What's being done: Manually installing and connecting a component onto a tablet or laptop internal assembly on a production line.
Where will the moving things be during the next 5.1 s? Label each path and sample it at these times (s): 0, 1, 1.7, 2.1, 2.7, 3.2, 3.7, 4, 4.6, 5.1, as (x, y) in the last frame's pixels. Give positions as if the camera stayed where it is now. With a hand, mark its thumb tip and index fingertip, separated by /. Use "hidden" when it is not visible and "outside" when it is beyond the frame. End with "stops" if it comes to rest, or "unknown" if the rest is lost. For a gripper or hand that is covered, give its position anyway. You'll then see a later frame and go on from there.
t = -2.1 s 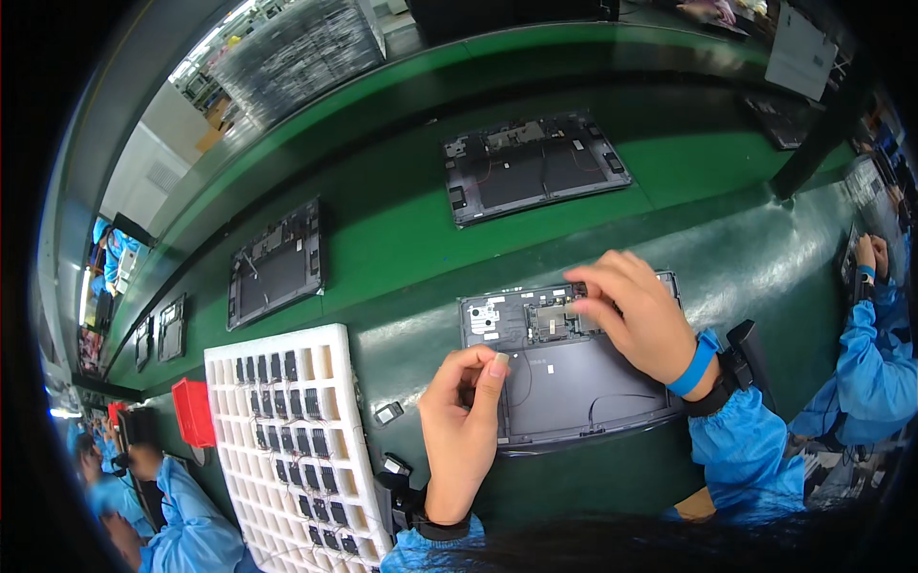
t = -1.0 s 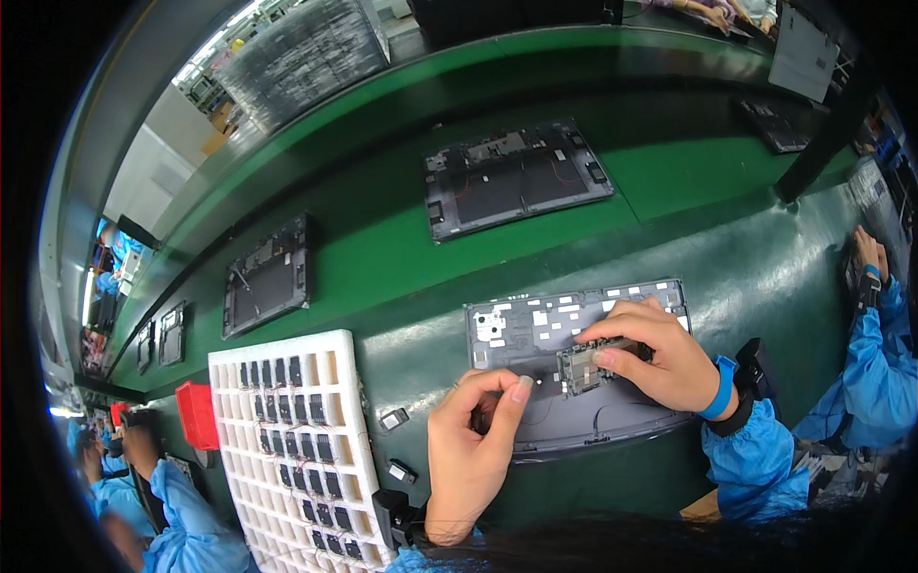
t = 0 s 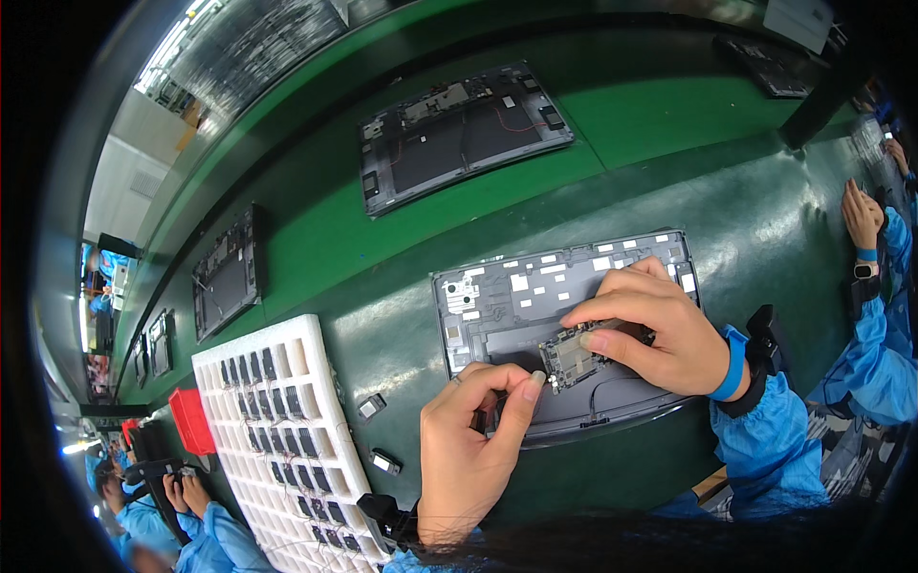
circuit board with metal shield: (578, 354) (601, 335) (608, 326) (612, 282) (603, 263) (600, 273) (603, 275) (605, 275) (617, 270) (621, 280)
small black wired speaker: (486, 415) (511, 402) hidden hidden hidden hidden hidden hidden hidden (519, 325)
left hand: (535, 383)/(523, 384) (558, 367)/(549, 362) (569, 355)/(573, 346) (572, 327)/(570, 321) (570, 287)/(547, 279) (566, 287)/(550, 249) (563, 277)/(554, 248) (568, 280)/(559, 251) (564, 301)/(594, 259) (589, 328)/(596, 276)
right hand: (590, 347)/(573, 325) (613, 330)/(596, 309) (623, 323)/(615, 300) (644, 305)/(669, 234) (656, 271)/(659, 227) (647, 286)/(649, 255) (649, 285)/(652, 252) (651, 285)/(652, 253) (653, 288)/(667, 224) (651, 275)/(659, 238)

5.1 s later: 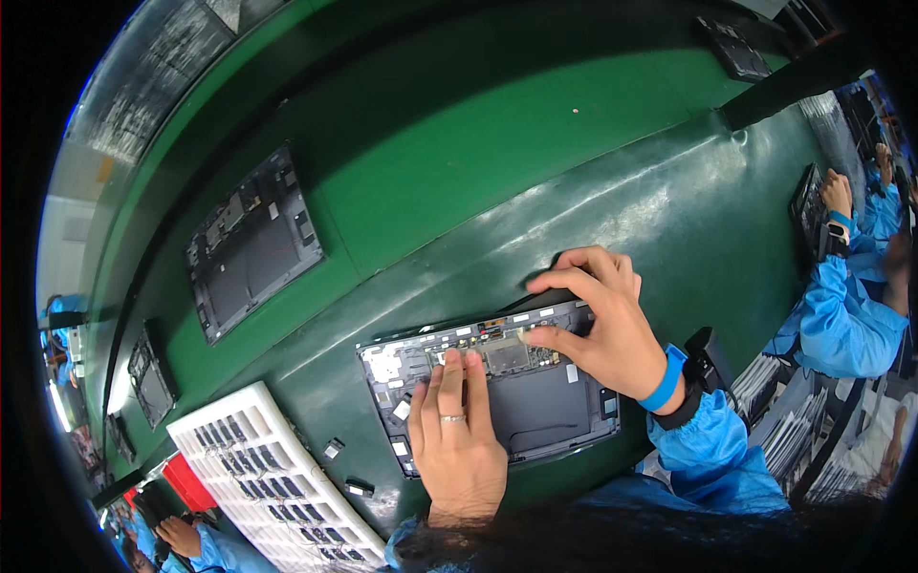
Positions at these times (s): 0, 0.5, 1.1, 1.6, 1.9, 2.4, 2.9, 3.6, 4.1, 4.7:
gray tablet housing: (491, 390) (491, 390) (491, 390) (439, 395) (379, 157) (153, 340) stops
gray tablet housing: (252, 244) (252, 244) (252, 244) (221, 259) (226, 256) (208, 357) (512, 339) (466, 476) stops
circuit board with metal shield: (502, 352) (495, 364) (480, 361) (424, 344) (369, 114) (97, 344) stops
circuit board with metal shield: (225, 222) (225, 222) (225, 222) (203, 238) (208, 234) (173, 307) (510, 296) (463, 421) stops
small black wired speaker: (403, 410) (403, 410) (403, 410) (355, 394) (294, 169) hidden hidden (115, 376) stops
small black wired speaker: (334, 448) (334, 448) (334, 448) (334, 448) (334, 448) (334, 448) (332, 448) (468, 491) (475, 503) (465, 514)
left hand: (470, 408)/(470, 357) (489, 428)/(492, 385) (508, 420)/(495, 377) (202, 312)/(185, 333) (203, 310)/(190, 334) (194, 434)/(176, 404) (334, 469)/(309, 461) (472, 527)/(432, 519) (475, 535)/(448, 523) (475, 536)/(457, 531)
right hand: (538, 342)/(549, 298) (565, 365)/(580, 343) (534, 364)/(566, 297) (556, 390)/(516, 362) (501, 194)/(485, 133) (526, 338)/(503, 259) (615, 352)/(619, 305) (486, 516)/(464, 497) (517, 502)/(487, 493) (508, 524)/(494, 519)

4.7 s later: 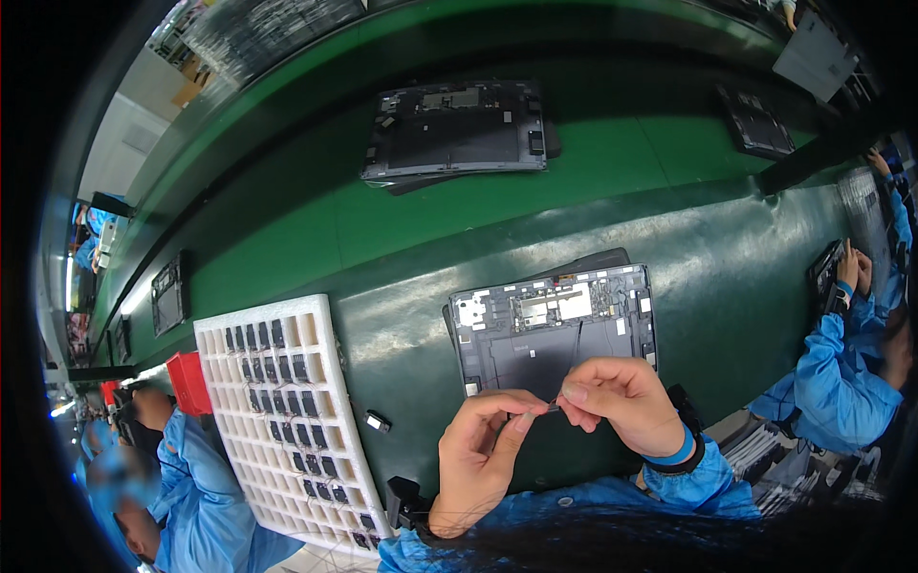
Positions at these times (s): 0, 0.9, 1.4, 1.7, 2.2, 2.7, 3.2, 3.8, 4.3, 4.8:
circuit board with metal shield: (555, 305) (557, 307) (581, 336) (578, 339) (580, 340) (580, 341) (579, 341) (578, 341) (578, 340) (569, 335)
small black wired speaker: (516, 415) (484, 381) (487, 368) (498, 380) hidden hidden hidden hidden hidden hidden
left hand: (532, 419)/(523, 402) (515, 363)/(512, 359) (517, 345)/(515, 341) (531, 353)/(528, 348) (537, 357)/(533, 351) (536, 357)/(533, 352) (533, 355)/(531, 353) (528, 355)/(528, 353) (526, 355)/(528, 353) (526, 354)/(527, 344)
right hand: (572, 391)/(555, 399) (592, 298)/(596, 279) (599, 315)/(603, 321) (598, 317)/(601, 323) (598, 316)/(601, 325) (598, 317)/(600, 326) (598, 317)/(600, 324) (598, 316)/(599, 325) (597, 316)/(599, 324) (591, 322)/(597, 319)

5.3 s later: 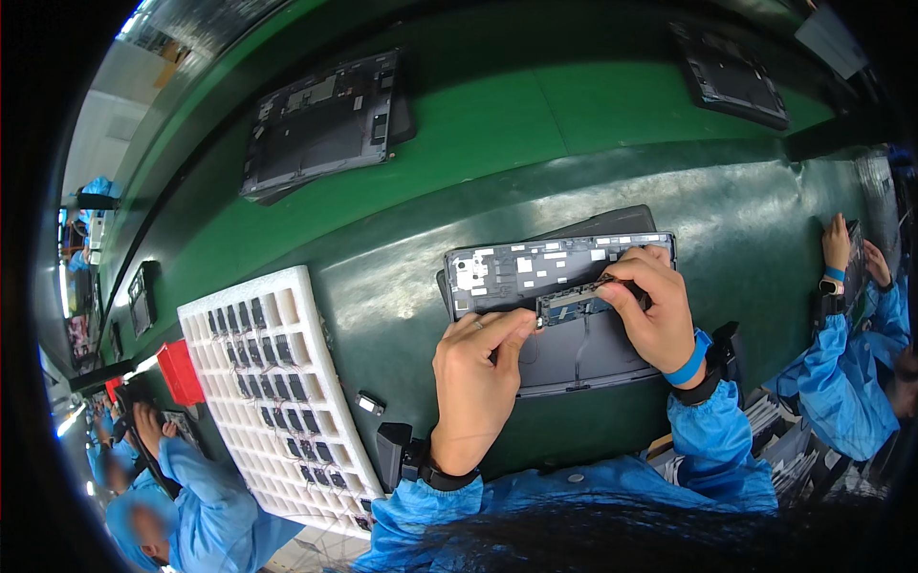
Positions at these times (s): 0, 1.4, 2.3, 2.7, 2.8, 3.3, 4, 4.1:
circuit board with metal shield: (575, 304) (574, 276) (566, 273) (572, 275) (572, 272) (580, 271) (565, 289) (565, 289)
left hand: (526, 322)/(528, 313) (526, 291)/(523, 257) (513, 300)/(550, 270) (551, 325)/(560, 273) (561, 327)/(568, 275) (541, 329)/(570, 275) (565, 338)/(574, 290) (568, 336)/(575, 290)
right hand: (600, 289)/(608, 283) (621, 288)/(626, 243) (616, 289)/(614, 256) (624, 299)/(609, 268) (621, 303)/(612, 272) (630, 288)/(639, 259) (617, 320)/(638, 312) (618, 320)/(638, 311)

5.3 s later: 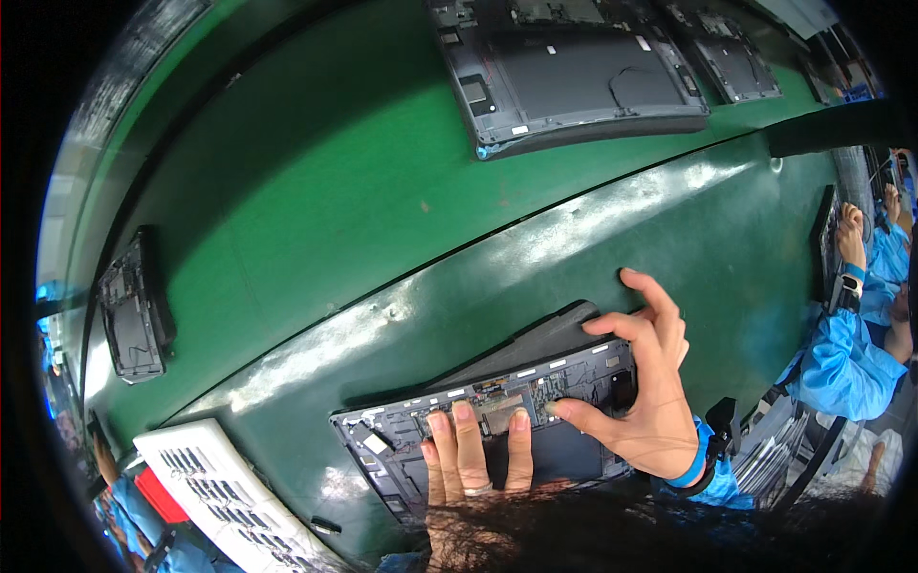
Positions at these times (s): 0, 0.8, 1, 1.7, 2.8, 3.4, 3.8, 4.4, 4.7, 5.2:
gray tablet housing: (488, 437) (295, 337) (232, 234) (95, 428) stops
gray tablet housing: (571, 69) (561, 54) (586, 59) (553, 349) (550, 409) stops
circuit board with metal shield: (499, 408) (252, 280) (204, 196) hidden hidden hidden hidden hidden hidden hidden
circuit board with metal shield: (552, 11) (543, 15) (566, 21) (554, 301) (554, 421) (554, 421) (554, 421) (554, 421) (548, 374) (565, 408)
small black wired speaker: hidden hidden hidden (333, 494) outside outside outside (498, 531) (463, 520) (432, 484)
left hand: (566, 477)/(523, 415) (396, 361)/(309, 254) (339, 269)/(288, 179) (345, 492)/(316, 486) outside outside outside (541, 508)/(533, 501) (501, 491)/(495, 480) (463, 448)/(449, 439)
right hand: (566, 406)/(589, 328) (628, 83)/(673, 78) (689, 76)/(696, 79) (652, 398)/(669, 348) outside/(548, 560) outside outside (574, 466)/(570, 434) (592, 356)/(610, 322) (595, 367)/(604, 353)

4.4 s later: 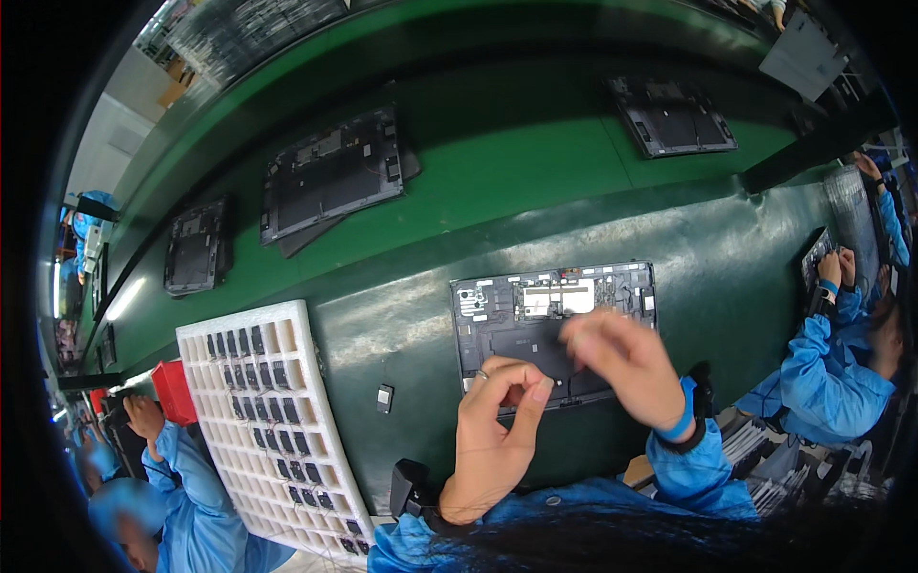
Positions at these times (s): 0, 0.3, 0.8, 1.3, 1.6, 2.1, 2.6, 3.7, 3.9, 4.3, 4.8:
circuit board with metal shield: (559, 298) (558, 298) (567, 317) (574, 317) (574, 316) (572, 314) (573, 313) (569, 310) (571, 308) (595, 305) (580, 298)
small black wired speaker: (509, 405) (486, 386) (469, 357) (496, 359) (497, 359) (497, 357) (496, 354) hidden hidden hidden hidden
left hand: (545, 386)/(539, 380) (518, 360)/(515, 355) (498, 327)/(489, 324) (527, 332)/(519, 329) (527, 332)/(519, 329) (527, 329)/(519, 326) (526, 329)/(520, 324) (524, 328)/(522, 322) (527, 326)/(524, 316) (555, 327)/(554, 318) (534, 319)/(528, 292)
right hand: (570, 348)/(569, 335) (589, 302)/(601, 277) (589, 302)/(596, 297) (596, 298)/(601, 301) (597, 297)/(602, 300) (596, 296)/(600, 299) (596, 295)/(601, 297) (591, 300)/(603, 296) (593, 298)/(605, 293) (608, 320)/(646, 259) (624, 314)/(630, 268)

